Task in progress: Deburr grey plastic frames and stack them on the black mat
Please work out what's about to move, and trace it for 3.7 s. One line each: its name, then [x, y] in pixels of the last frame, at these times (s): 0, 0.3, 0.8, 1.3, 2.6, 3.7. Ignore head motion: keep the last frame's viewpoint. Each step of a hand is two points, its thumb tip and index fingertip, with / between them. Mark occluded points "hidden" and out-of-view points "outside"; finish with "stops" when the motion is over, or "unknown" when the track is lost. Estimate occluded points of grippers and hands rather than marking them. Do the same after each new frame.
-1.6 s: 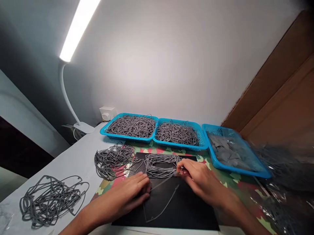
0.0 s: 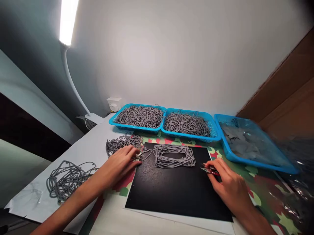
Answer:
red-handled snips: [211, 171] [209, 174] [207, 174] [213, 178] [224, 178] [217, 175]
thin grey plastic frame: hidden [142, 153] [125, 148] [201, 219] [195, 212] [188, 187]
white pen-like tool: [222, 171] [230, 171] stops
left hand: [141, 160]/[137, 157] [137, 156]/[133, 161] [123, 117]/[125, 126] [189, 191]/[180, 193] [190, 210]/[182, 208] [177, 205]/[172, 208]
right hand: [210, 168]/[205, 167] [206, 172]/[202, 171] [206, 171]/[202, 171] [200, 175]/[205, 181] [219, 179]/[219, 195] [204, 171]/[205, 172]

